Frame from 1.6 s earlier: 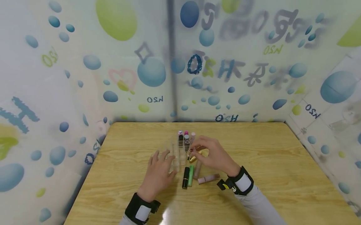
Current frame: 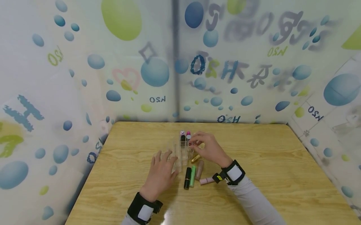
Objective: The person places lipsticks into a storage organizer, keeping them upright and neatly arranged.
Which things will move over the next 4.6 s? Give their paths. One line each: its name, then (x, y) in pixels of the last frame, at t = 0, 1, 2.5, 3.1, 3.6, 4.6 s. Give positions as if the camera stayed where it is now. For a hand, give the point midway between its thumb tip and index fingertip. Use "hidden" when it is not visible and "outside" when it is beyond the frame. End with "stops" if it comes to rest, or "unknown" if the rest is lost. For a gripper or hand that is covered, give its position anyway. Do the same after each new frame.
right hand: (186, 145) (187, 148) (187, 149) (194, 164) (197, 183) (198, 187)

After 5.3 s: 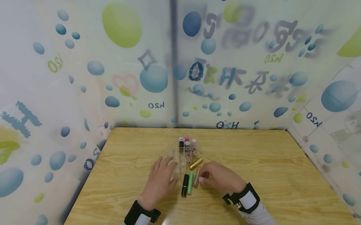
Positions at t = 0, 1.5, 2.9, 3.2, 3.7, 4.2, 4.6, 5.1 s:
pale pink lipstick: hidden (201, 166) (191, 167) (190, 168) (188, 162) (184, 154) (183, 148) (182, 146)
left hand: (175, 171) (190, 174) (189, 173) (187, 173) (175, 168) (171, 171) stops

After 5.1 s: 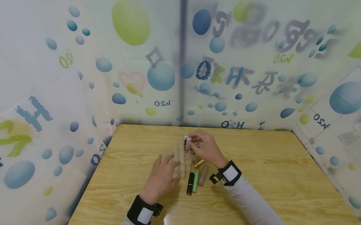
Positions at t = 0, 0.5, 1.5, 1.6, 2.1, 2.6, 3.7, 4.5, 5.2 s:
left hand: (177, 171) (177, 171) (177, 171) (177, 171) (177, 171) (177, 170) (185, 167) (189, 170) (190, 170)
right hand: (184, 140) (183, 140) (183, 145) (183, 145) (183, 146) (184, 146) (201, 170) (203, 176) (207, 178)

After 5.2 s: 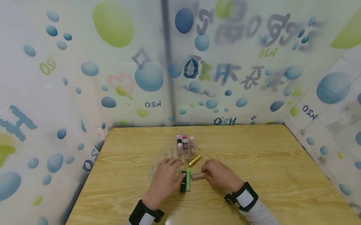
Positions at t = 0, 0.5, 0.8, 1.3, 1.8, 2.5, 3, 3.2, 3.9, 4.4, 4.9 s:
beige-brown lipstick: (199, 176) (199, 174) (197, 172) (194, 171) (194, 171) (194, 172) (193, 170) (193, 170) (195, 167) (192, 167) (186, 155)
left hand: (182, 169) (184, 170) (185, 171) (186, 171) (185, 172) (188, 173) (189, 172) (189, 172) (173, 163) (170, 167) (170, 167)
right hand: (200, 176) (199, 174) (198, 173) (195, 173) (195, 173) (190, 174) (188, 174) (188, 173) (189, 170) (188, 166) (181, 154)

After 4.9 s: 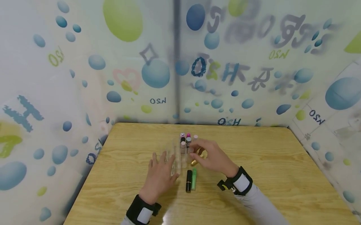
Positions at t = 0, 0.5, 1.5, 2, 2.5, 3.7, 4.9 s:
beige-brown lipstick: (191, 154) (182, 144) (176, 135) (177, 139) (177, 142) stops
right hand: (186, 153) (178, 143) (173, 131) (173, 134) (173, 137) (174, 141) (191, 153)

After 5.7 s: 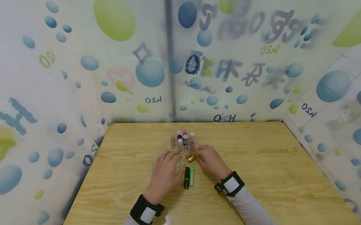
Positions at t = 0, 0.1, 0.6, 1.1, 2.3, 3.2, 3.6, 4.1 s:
shiny gold lipstick: (194, 157) (194, 158) (195, 159) (195, 159) (192, 163) (192, 165) (193, 163) (195, 160)
right hand: (191, 157) (191, 157) (196, 159) (195, 160) (191, 164) (185, 167) (187, 165) (187, 161)

